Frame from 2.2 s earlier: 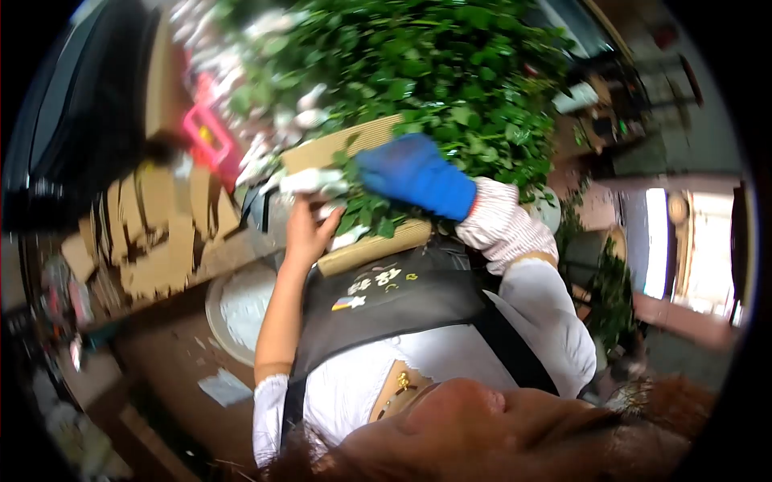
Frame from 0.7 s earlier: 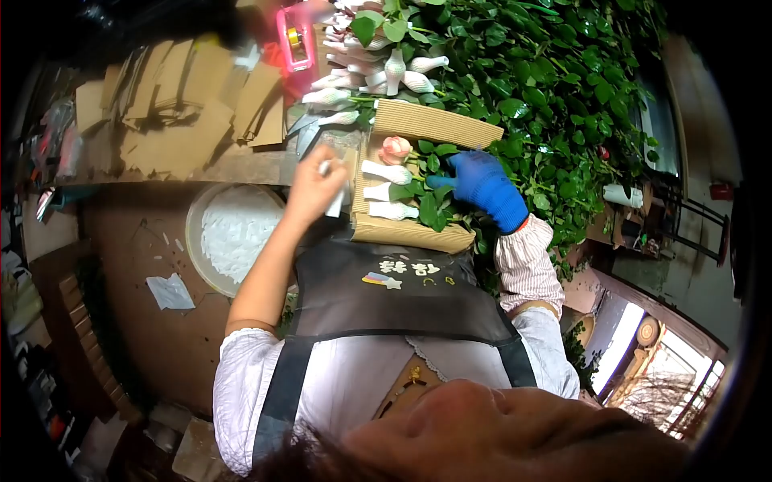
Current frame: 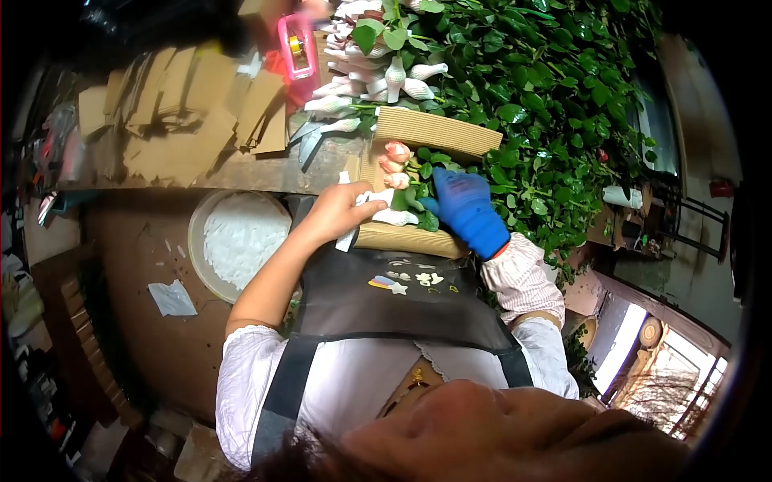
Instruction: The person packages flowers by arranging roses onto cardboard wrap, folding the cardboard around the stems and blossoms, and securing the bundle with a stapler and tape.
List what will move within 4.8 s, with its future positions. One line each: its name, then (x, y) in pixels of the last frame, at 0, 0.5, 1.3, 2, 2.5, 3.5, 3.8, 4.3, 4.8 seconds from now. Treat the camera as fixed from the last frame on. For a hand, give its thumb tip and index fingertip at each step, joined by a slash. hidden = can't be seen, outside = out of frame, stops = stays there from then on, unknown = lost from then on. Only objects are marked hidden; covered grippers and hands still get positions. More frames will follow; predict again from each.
bunch of pink roses: (420, 187) (418, 184) (414, 186) (414, 186) (411, 185) (409, 188) stops
white foam bud sleeve: (346, 239) (315, 247) (315, 253) hidden hidden hidden hidden hidden hidden
white foam bud sleeve: (345, 183) (323, 233) (318, 242) hidden hidden hidden hidden hidden hidden
white foam bud sleeve: (376, 198) (321, 204) (319, 234) hidden hidden hidden hidden hidden hidden
white foam bud sleeve: (394, 217) (394, 217) (347, 201) hidden hidden hidden hidden hidden hidden
left hand: (378, 204)/(367, 201) (339, 206)/(332, 205) (324, 204)/(320, 212) (387, 221)/(377, 174) (388, 208)/(384, 189) (390, 190)/(376, 168) (393, 190)/(379, 158) (395, 176)/(386, 161) (396, 177)/(387, 163)
right hand: (421, 202)/(441, 180) (439, 195)/(445, 167) (413, 221)/(423, 214) (412, 214)/(422, 207) (413, 200)/(425, 193) (418, 177)/(421, 169) (413, 182)/(416, 174) (422, 177)/(422, 152) (413, 187)/(406, 154)

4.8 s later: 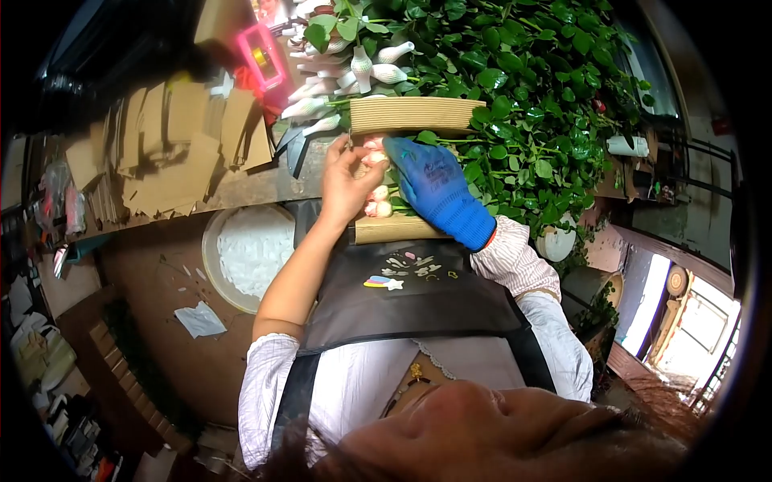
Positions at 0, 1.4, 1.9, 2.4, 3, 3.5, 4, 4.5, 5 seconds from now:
corrugated cardboard wrap: (408, 169) (408, 169) (408, 169) (408, 169) (425, 182) (416, 186) (407, 164) (394, 181) (387, 177)
bunch of pink roses: (398, 177) (405, 173) (418, 170) (430, 168) (430, 168) hidden hidden hidden hidden
flat cardboard divider: (240, 124) (237, 111) (369, 173) (399, 174) (396, 178) (395, 153) (380, 147) hidden hidden
left hand: (383, 167)/(372, 154) (249, 113)/(222, 92) (391, 187)/(333, 125) (349, 164)/(350, 156) (390, 211)/(396, 140) (391, 163)/(392, 136) (390, 206)/(404, 185) (393, 200)/(398, 184) (364, 207)/(359, 217)
right hand: (402, 174)/(387, 142) (427, 179)/(424, 148) (395, 214)/(398, 184) (421, 181)/(427, 190) (438, 225)/(446, 228) (423, 214)/(419, 180) (408, 155)/(412, 135) (416, 174)/(397, 161) (427, 190)/(401, 167)

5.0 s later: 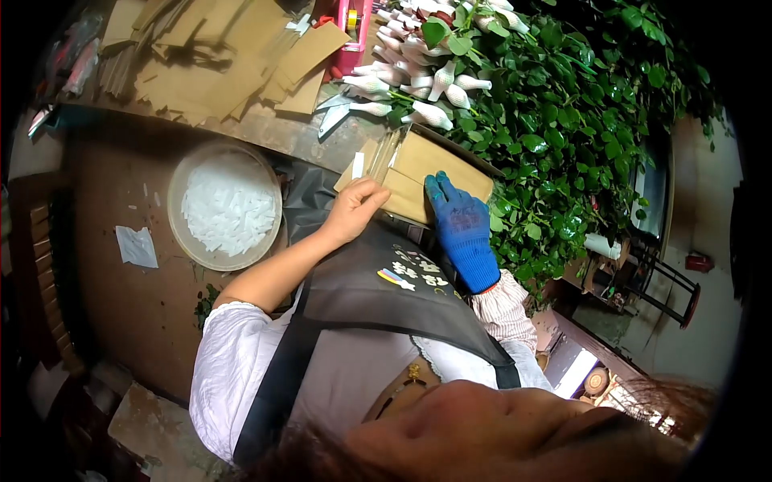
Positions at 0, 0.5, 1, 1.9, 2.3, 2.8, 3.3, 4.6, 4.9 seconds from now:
corrugated cardboard wrap: (432, 178) (431, 169) (438, 174) (423, 184) (406, 186) (411, 183) (424, 173) (521, 220) (516, 218)
gray stapler: (332, 116) (337, 106) (351, 163) (349, 151) hidden hidden hidden (501, 215) (508, 224)
left hand: (386, 197)/(375, 204) (344, 130)/(339, 108) (346, 193)/(352, 162) (334, 191)/(339, 160) (333, 193)/(335, 185) (335, 177)/(341, 171) (358, 112)/(373, 104) (450, 227)/(492, 178) (451, 228)/(481, 187)
right hand: (445, 207)/(432, 178) (443, 211)/(432, 179) (439, 209)/(434, 179) (439, 207)/(434, 179) (442, 206)/(432, 176) (440, 207)/(432, 176) (436, 212)/(432, 176) (489, 235)/(496, 217) (502, 247)/(516, 226)

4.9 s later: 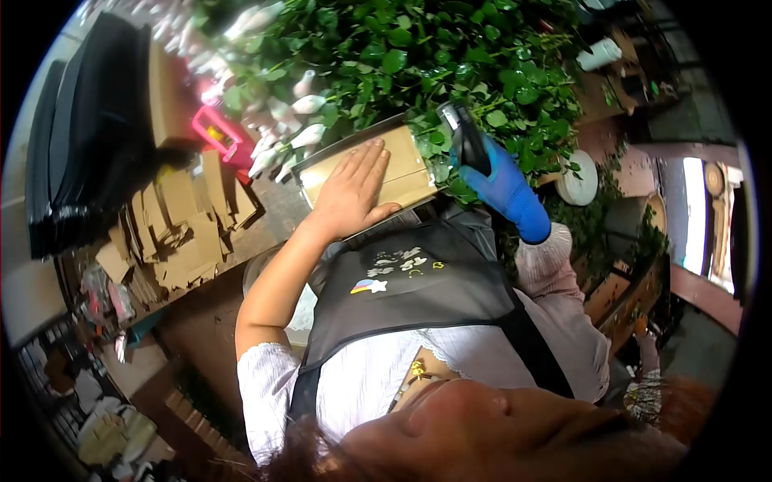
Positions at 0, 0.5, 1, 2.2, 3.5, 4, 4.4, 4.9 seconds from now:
gray stapler: (466, 137) (445, 179) (452, 164) (269, 212) stops
right hand: (460, 174)/(461, 140) (459, 203)/(464, 176) (454, 191)/(465, 164) (378, 190)/(359, 168) (372, 195)/(355, 181) (383, 191)/(364, 174) (336, 205)/(315, 189) (243, 205)/(236, 205)

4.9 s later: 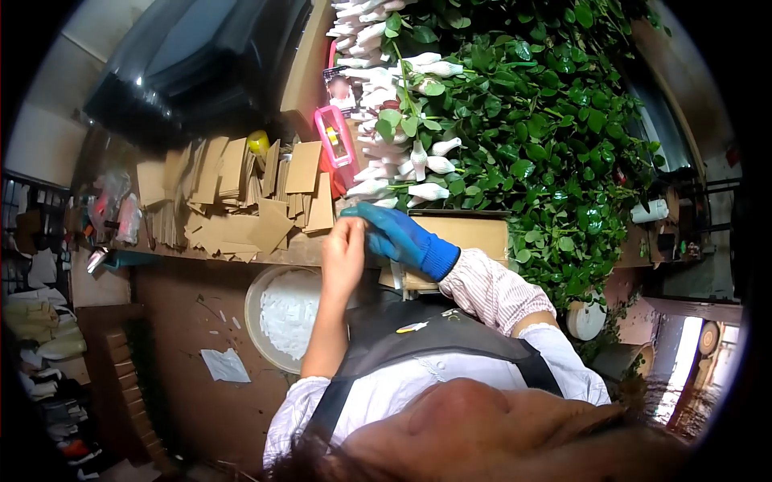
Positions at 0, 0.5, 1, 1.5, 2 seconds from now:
left hand: (354, 218)/(359, 224) (346, 167)/(352, 176) (339, 163)/(349, 170) (345, 170)/(352, 168) (505, 217)/(514, 211)
right hand: (364, 217)/(350, 213) (361, 240)/(361, 238) (361, 238)/(361, 235) (364, 248)/(361, 243) (532, 313)/(509, 319)

